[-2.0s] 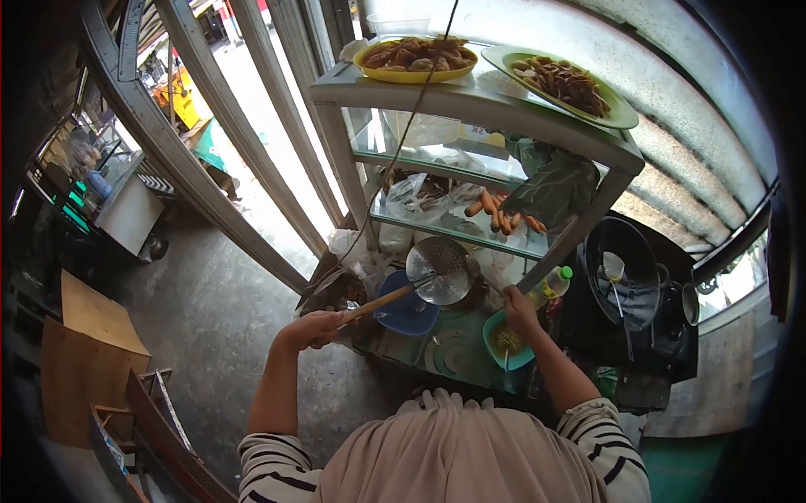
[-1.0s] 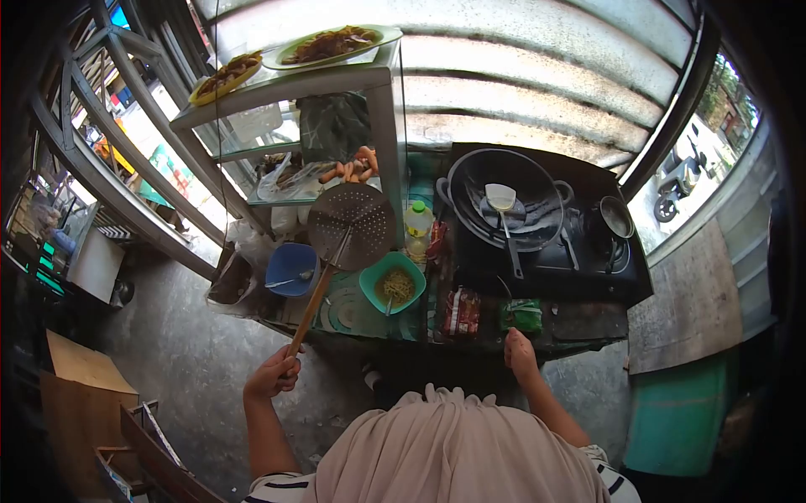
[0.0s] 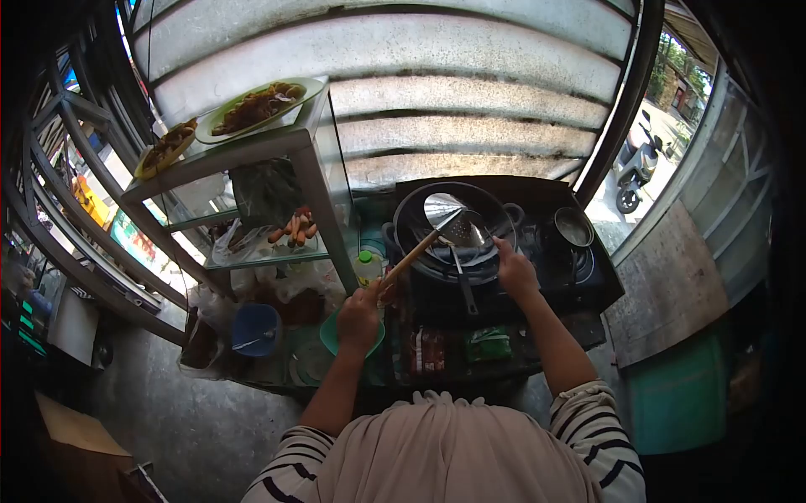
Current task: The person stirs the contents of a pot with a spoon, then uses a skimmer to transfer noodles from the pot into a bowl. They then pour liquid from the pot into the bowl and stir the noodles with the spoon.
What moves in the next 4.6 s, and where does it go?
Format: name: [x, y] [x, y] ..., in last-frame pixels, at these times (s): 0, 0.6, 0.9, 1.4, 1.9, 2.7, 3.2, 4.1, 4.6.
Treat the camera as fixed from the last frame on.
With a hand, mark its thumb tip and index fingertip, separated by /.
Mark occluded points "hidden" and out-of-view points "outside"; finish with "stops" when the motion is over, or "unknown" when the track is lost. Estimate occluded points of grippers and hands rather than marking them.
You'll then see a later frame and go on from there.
metal skimmer with wooden handle: [445, 224] [441, 206] [485, 215] [480, 221] [450, 207] [585, 181] [595, 182] [620, 202] [615, 208]
metal spoon: [485, 233] [517, 206] [501, 194] [504, 218] [526, 218] [584, 247] [598, 248] [565, 273] hidden
left hand: [375, 302]/[377, 281] [412, 290]/[419, 289] [454, 303]/[460, 300] [464, 309]/[465, 306] [442, 301]/[437, 298] [599, 267]/[600, 270] [613, 266]/[607, 265] [573, 288]/[568, 295] [565, 267]/[567, 277]
right hand: [505, 248]/[500, 237] [531, 219]/[526, 207] [530, 208]/[518, 200] [535, 221]/[522, 215] [546, 236]/[538, 226] [599, 272]/[589, 276] [609, 256]/[602, 255] [646, 200]/[645, 199] [659, 222]/[657, 221]

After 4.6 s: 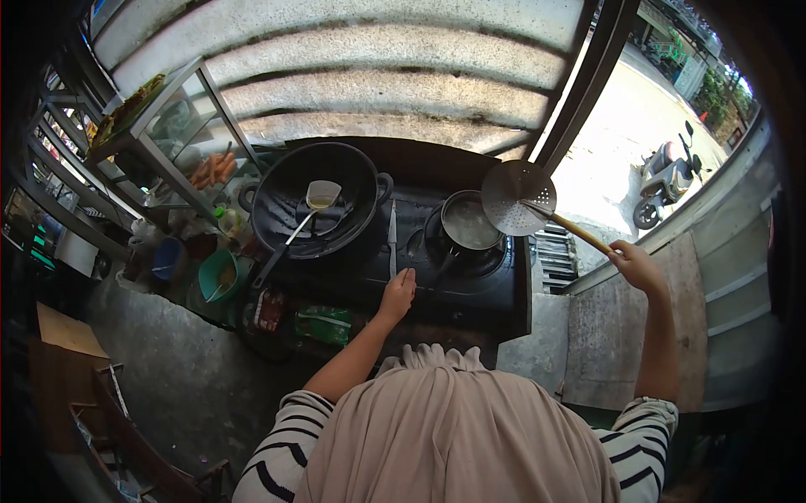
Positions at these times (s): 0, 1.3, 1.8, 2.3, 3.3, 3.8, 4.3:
metal skimmer with wooden handle: [536, 209] [378, 188] [381, 179] [412, 196] [403, 197] [398, 195] [392, 199]
metal spoon: hidden [451, 258] [471, 251] [501, 217] [479, 225] [504, 214] [493, 237]
left hand: [412, 270]/[416, 284] [443, 284]/[452, 289] [442, 279]/[446, 268] [390, 289]/[382, 276] [378, 290]/[370, 286] [376, 290]/[368, 291] [370, 295]/[363, 294]
right hand: [610, 254]/[611, 251] [438, 306]/[446, 286] [451, 282]/[449, 275] [514, 219]/[517, 218] [507, 222]/[505, 224] [518, 209]/[524, 212] [511, 228]/[514, 234]

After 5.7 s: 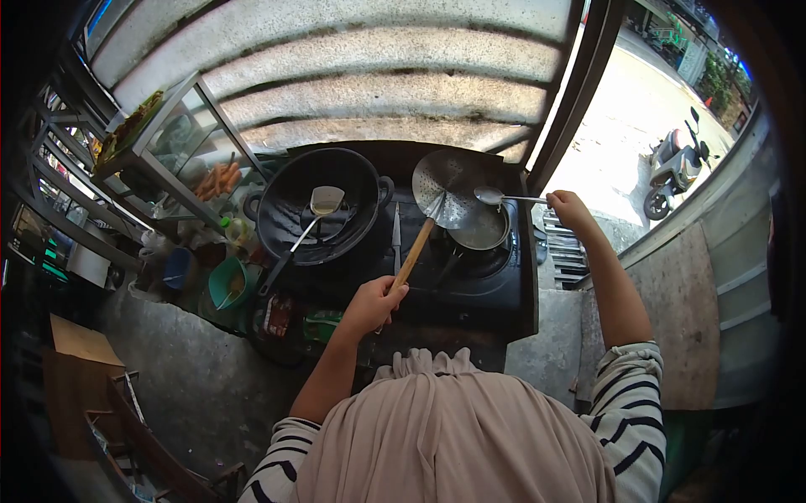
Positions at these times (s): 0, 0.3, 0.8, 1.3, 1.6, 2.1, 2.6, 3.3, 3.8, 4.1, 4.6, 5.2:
metal skimmer with wooden handle: [438, 206] [438, 198] [464, 216] [446, 204] [438, 198] [436, 195] [428, 192] [425, 190] [419, 188] [435, 199] [446, 204] [452, 197]
metal spoon: [506, 197] [509, 204] [501, 199] [532, 171] [511, 216] [491, 238] [502, 211] [489, 229] [489, 222] [496, 198] [512, 197] [505, 227]
left hand: [406, 288]/[404, 290] [406, 283]/[404, 282] [420, 286]/[424, 291] [412, 282]/[413, 285] [406, 278]/[407, 282] [403, 278]/[405, 280] [399, 275]/[400, 277] [396, 276]/[399, 278] [391, 272]/[393, 274] [405, 273]/[407, 277] [411, 278]/[412, 280] [409, 277]/[414, 279]
right hand: [545, 194]/[547, 208] [547, 202]/[550, 216] [526, 210]/[533, 209] [557, 181]/[559, 185] [524, 212]/[528, 217] [511, 230]/[517, 236] [529, 212]/[534, 219] [503, 222]/[509, 232] [521, 220]/[527, 234] [531, 197]/[537, 212] [546, 204]/[551, 217] [518, 223]/[526, 231]

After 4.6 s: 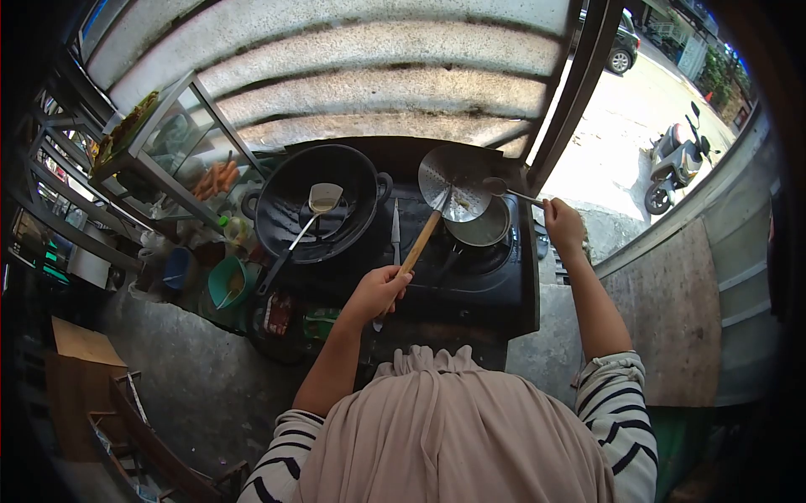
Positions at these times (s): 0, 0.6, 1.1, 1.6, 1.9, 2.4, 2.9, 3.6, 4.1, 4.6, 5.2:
metal skimmer with wooden handle: [445, 200] [451, 193] [448, 191] [446, 189] [444, 187] [441, 187] [439, 187] [431, 185] [442, 195] [453, 193] [451, 190]
metal spoon: [513, 192] [505, 223] [492, 233] [511, 220] [494, 236] [497, 223] [497, 235] [504, 210] [511, 175] [509, 218] [489, 224]
right hand: [546, 200]/[552, 213] [518, 219]/[526, 227] [512, 229]/[518, 240] [525, 217]/[535, 223] [511, 228]/[516, 233] [528, 222]/[535, 234] [515, 225]/[521, 229] [539, 206]/[545, 223] [547, 180]/[551, 195] [522, 216]/[529, 224] [519, 221]/[524, 236]

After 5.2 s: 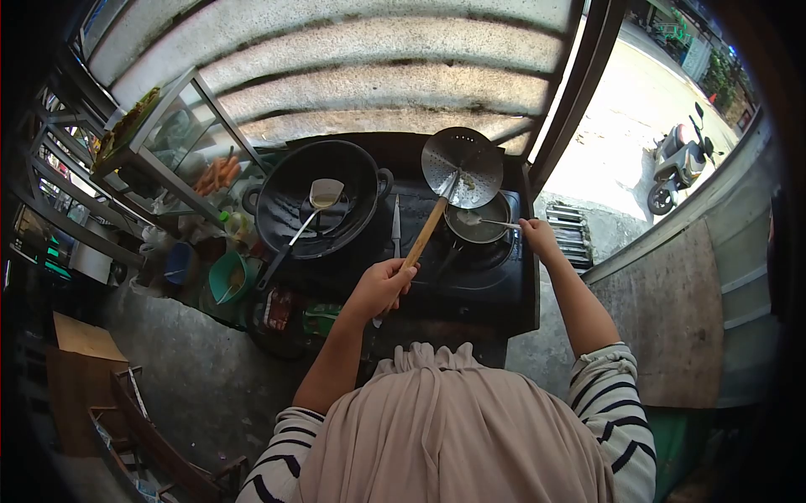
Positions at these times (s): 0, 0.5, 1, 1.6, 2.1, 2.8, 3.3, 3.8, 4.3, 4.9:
metal skimmer with wooden handle: [451, 186] [434, 188] [456, 197] [453, 196] [456, 203] [278, 222] [184, 288] [182, 288] [182, 235] [200, 228]
metal spoon: [490, 221] [506, 205] [510, 183] [542, 183] [521, 220] [431, 193] [271, 212] [253, 225] [295, 259] [429, 313]
left hand: [412, 269]/[417, 270] [408, 264]/[410, 270] [418, 272]/[422, 275] [414, 274]/[420, 277] [416, 280]/[422, 283] [252, 318]/[269, 313] [187, 352]/[186, 345] [184, 341]/[191, 339] [178, 266]/[184, 267] [184, 246]/[197, 246]
right hand: [520, 219]/[525, 234] [544, 201]/[550, 220] [534, 197]/[548, 207] [574, 213]/[570, 223] [546, 252]/[545, 257] [477, 231]/[474, 240] [295, 241]/[301, 246] [271, 256]/[277, 261] [315, 279]/[318, 286] [435, 360]/[427, 361]

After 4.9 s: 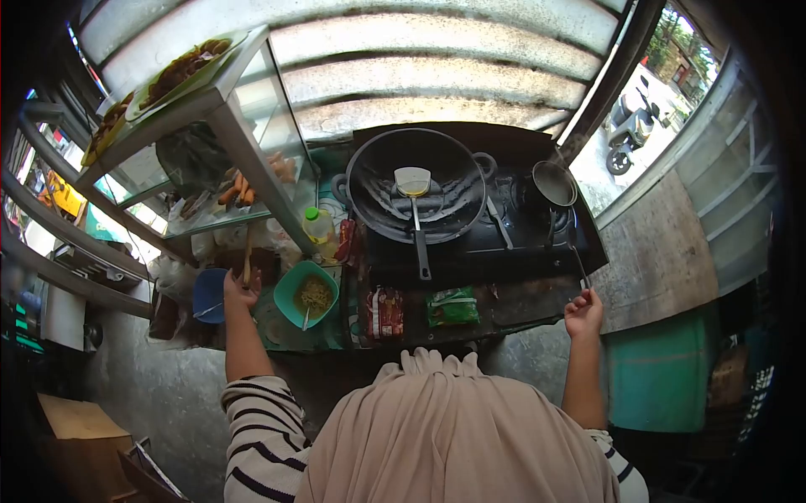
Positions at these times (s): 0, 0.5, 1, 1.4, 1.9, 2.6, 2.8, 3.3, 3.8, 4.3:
metal spoon: [577, 255] [577, 255] [574, 238] [572, 235] [602, 240] [604, 230] [598, 215] [528, 175] [314, 300] [286, 272]
small saucepan with black handle: [553, 185] [553, 185] [553, 185] [553, 185] [553, 186] [551, 183] [533, 177] [358, 252] [265, 333] [246, 335]
left hand: [231, 268]/[250, 265] [235, 288]/[245, 286] [328, 338]/[328, 333] [491, 283]/[489, 281] [561, 219]/[558, 228] [560, 229]/[556, 241] [546, 237]/[541, 251] [381, 339]/[381, 354] [292, 395]/[301, 409] [271, 395]/[281, 407]
right hand: [591, 288]/[588, 290] [563, 276]/[565, 276] [556, 264]/[570, 269] [560, 261]/[572, 265] [591, 261]/[594, 268] [597, 246]/[601, 253] [594, 229]/[595, 238] [546, 215]/[540, 216] [343, 279]/[340, 279] [279, 227]/[281, 235]

